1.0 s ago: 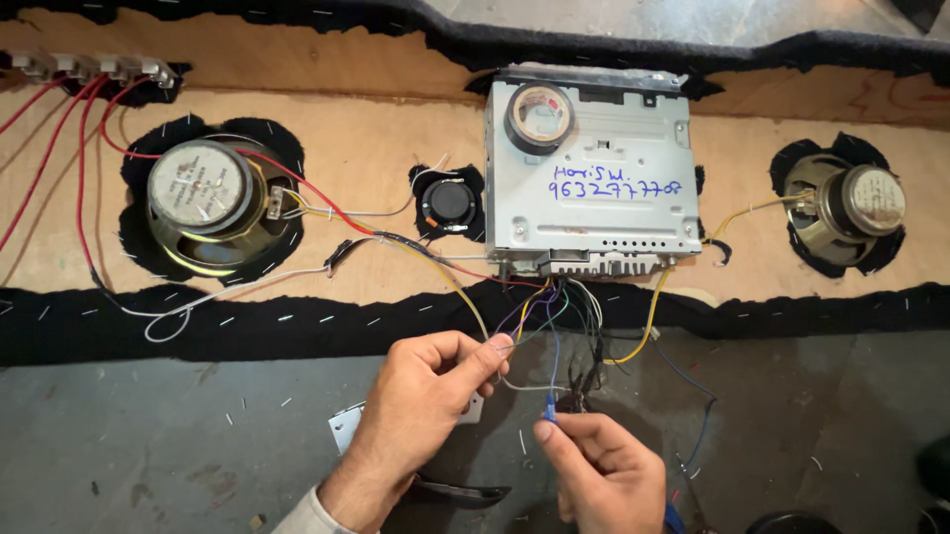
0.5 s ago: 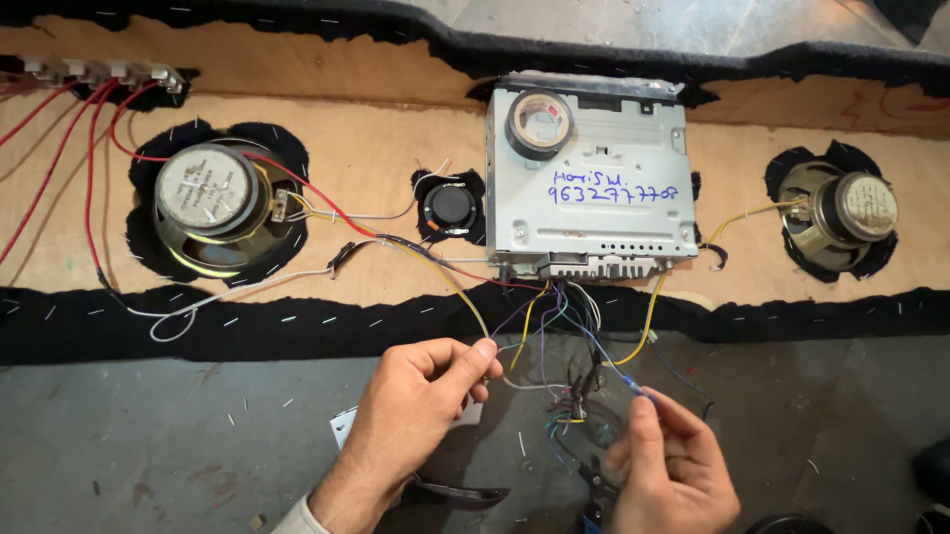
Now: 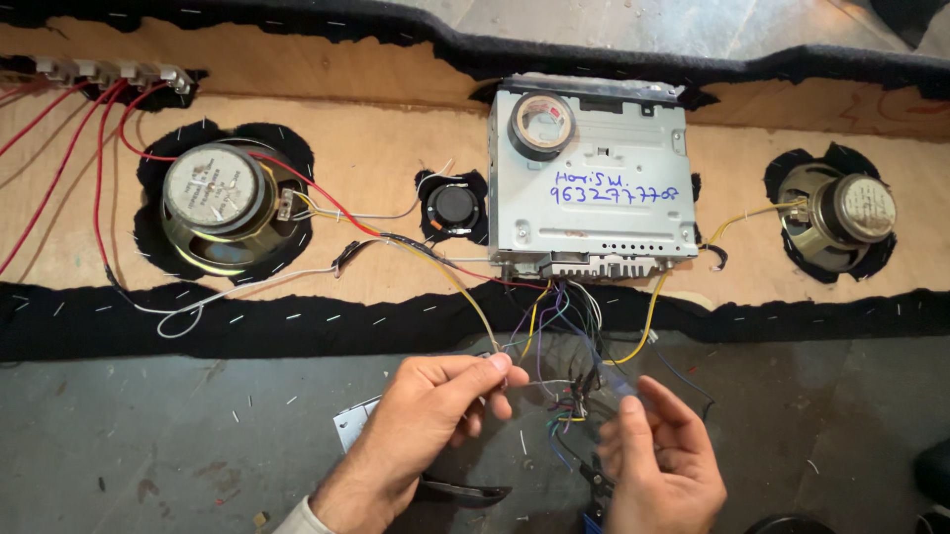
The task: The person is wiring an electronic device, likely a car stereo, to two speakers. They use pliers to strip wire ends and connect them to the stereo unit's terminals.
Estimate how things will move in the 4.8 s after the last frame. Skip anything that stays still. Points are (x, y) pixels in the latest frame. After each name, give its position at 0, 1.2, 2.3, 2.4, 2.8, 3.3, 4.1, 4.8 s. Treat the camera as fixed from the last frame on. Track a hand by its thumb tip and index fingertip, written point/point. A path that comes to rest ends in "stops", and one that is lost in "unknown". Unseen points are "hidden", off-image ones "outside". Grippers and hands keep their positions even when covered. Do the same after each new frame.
blue-handled wire stripper pliers: (597, 494) (640, 496) (615, 405) (614, 402) (608, 397) (592, 393) (622, 428) (665, 494)
multicolored stereo wire bundle: (555, 352) (567, 337) (566, 321) (566, 321) (567, 318) (564, 317) (564, 322) (562, 338)
left hand: (499, 363)/(521, 388) (576, 349)/(584, 354) (585, 342)/(583, 336) (585, 342)/(581, 334) (572, 324)/(592, 333) (562, 316)/(569, 326) (542, 324)/(542, 324) (534, 343)/(524, 349)
right hand: (628, 405)/(648, 386) (635, 498)/(648, 454) (582, 445)/(586, 376) (585, 439)/(586, 384) (586, 432)/(577, 386) (562, 423)/(567, 384) (573, 438)/(597, 409) (696, 451)/(634, 445)

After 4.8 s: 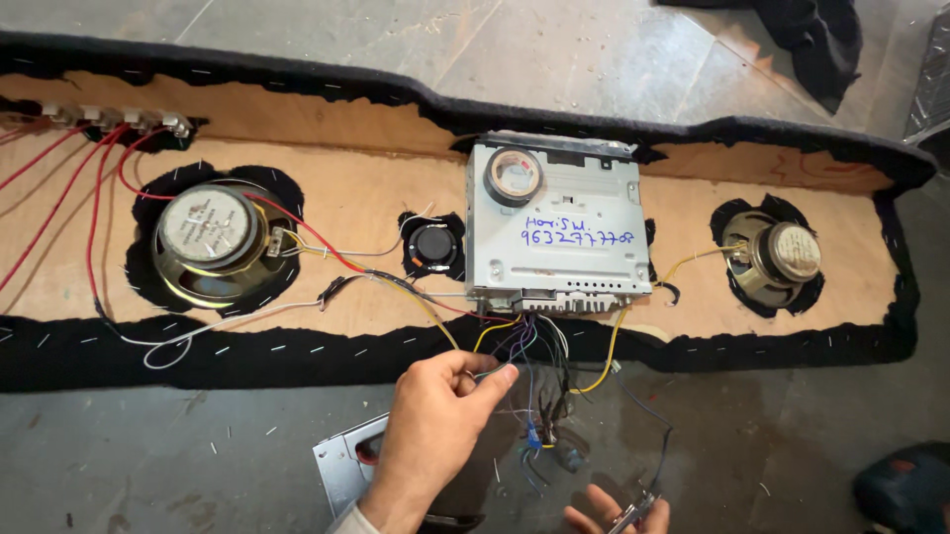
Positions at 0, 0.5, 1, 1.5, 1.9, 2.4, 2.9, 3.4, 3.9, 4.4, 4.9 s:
blue-handled wire stripper pliers: (629, 518) (521, 489) (536, 450) (544, 448) (534, 446) (540, 444) (573, 468) (762, 449) (719, 450) (700, 445) (700, 445)
left hand: (505, 373)/(496, 378) (524, 380)/(525, 388) (532, 386)/(530, 382) (526, 372)/(533, 387) (522, 366)/(527, 382) (520, 366)/(518, 381) (514, 366)/(512, 374) (471, 374)/(478, 378) (494, 430)/(487, 450) (536, 456)/(533, 441) (537, 458)/(549, 434)
right hand: (657, 475)/(601, 471) (488, 495)/(501, 443) (510, 490)/(521, 413) (519, 487)/(525, 414) (508, 474)/(534, 407) (497, 451)/(536, 405) (526, 492)/(566, 435) (727, 462)/(826, 416) (698, 463)/(746, 419) (571, 465)/(576, 429) (584, 435)/(587, 406)

